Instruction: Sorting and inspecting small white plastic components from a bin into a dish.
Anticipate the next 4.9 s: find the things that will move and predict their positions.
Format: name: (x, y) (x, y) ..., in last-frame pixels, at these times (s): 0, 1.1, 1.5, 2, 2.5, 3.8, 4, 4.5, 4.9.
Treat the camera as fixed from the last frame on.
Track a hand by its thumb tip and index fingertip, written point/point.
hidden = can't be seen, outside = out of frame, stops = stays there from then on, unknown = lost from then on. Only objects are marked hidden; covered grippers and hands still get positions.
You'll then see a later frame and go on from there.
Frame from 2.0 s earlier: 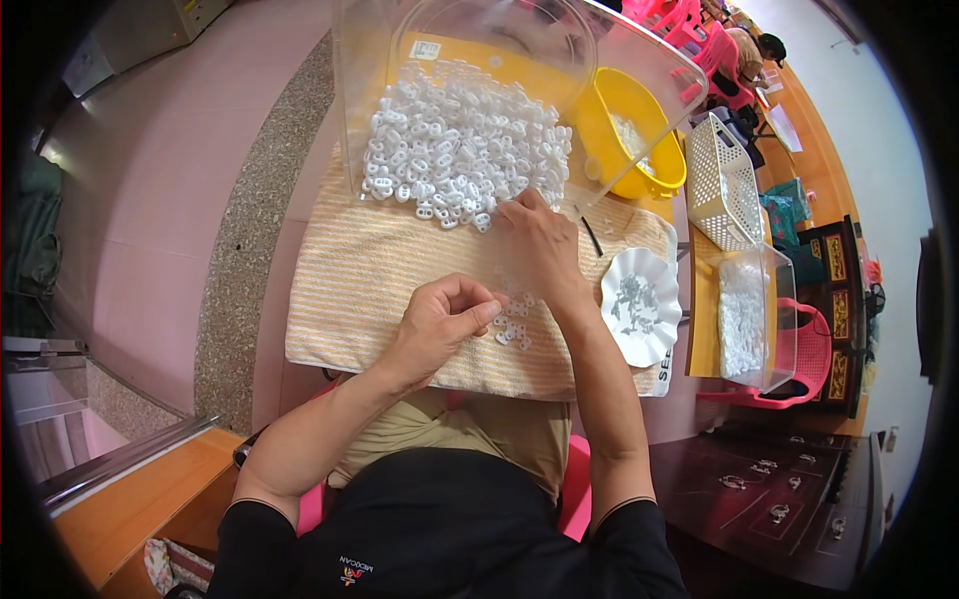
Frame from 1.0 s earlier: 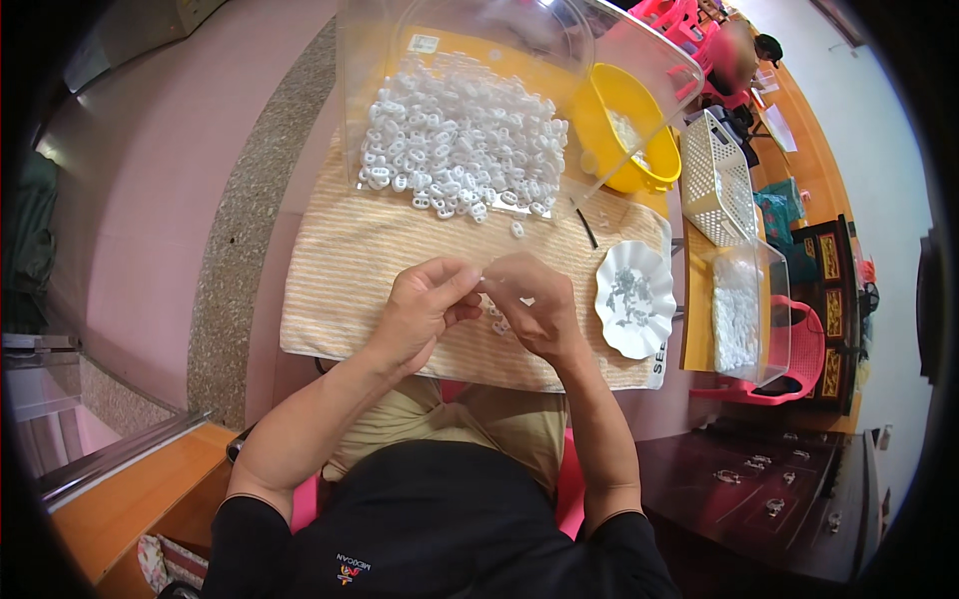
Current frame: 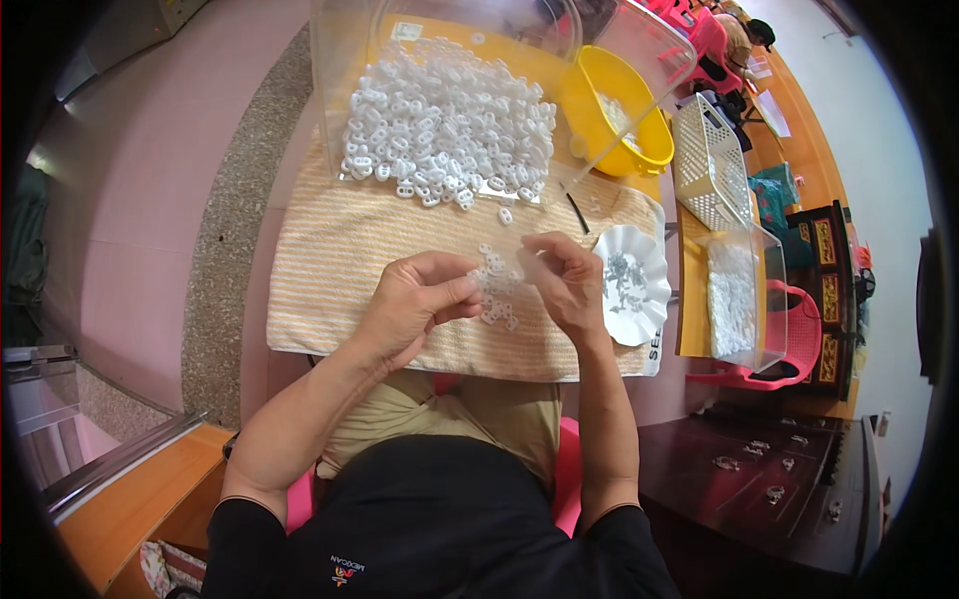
small white plastic insert: (477, 276) (474, 281) (473, 281) (477, 283) (508, 308) (492, 299) stops
tiny metal spring: hidden hidden hidden (612, 285) (541, 294) (496, 304) hidden hidden hidden
left hand: (470, 282)/(473, 268) (470, 284)/(472, 273) (470, 286)/(472, 273) (471, 287)/(474, 277) (499, 306)/(496, 301) (486, 301)/(483, 297) (485, 303)/(482, 296) stops
right hand: (525, 257)/(524, 248) (619, 290)/(619, 282) (610, 287)/(611, 283) (616, 291)/(619, 286) (543, 302)/(561, 295) (502, 306)/(504, 294) (498, 309)/(494, 297) (498, 309)/(492, 300) (501, 302)/(494, 297)

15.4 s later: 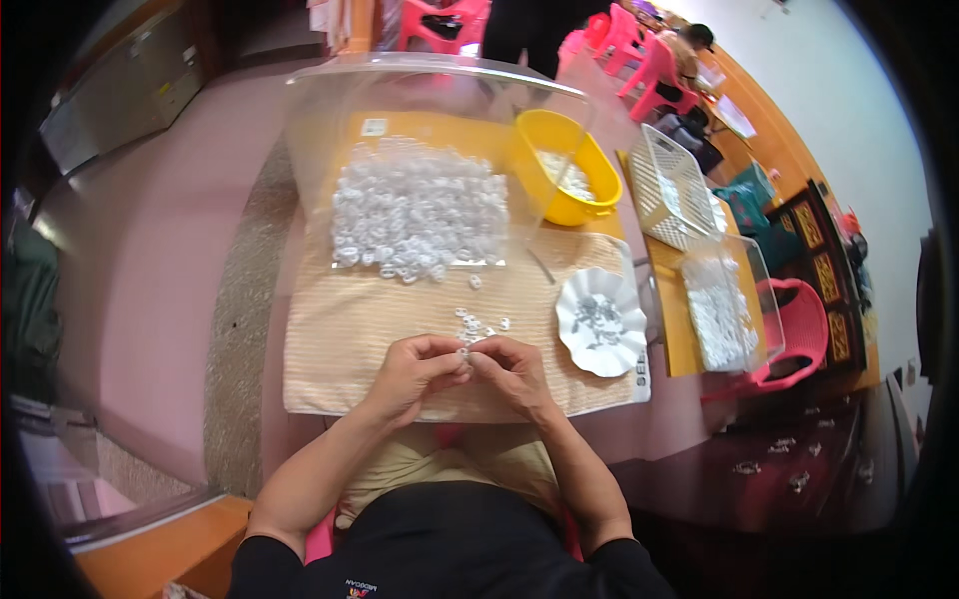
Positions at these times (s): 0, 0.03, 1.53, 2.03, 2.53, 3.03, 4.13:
white oval plastic shell: (475, 282) (475, 282) (475, 282) (475, 282) (475, 282) (475, 282) (493, 323)
right hand: (473, 358)/(466, 351) (474, 357)/(467, 350) (491, 348)/(488, 345) (492, 351)/(488, 350) (497, 334)/(495, 331) (487, 285)/(490, 277) (493, 326)/(491, 314)

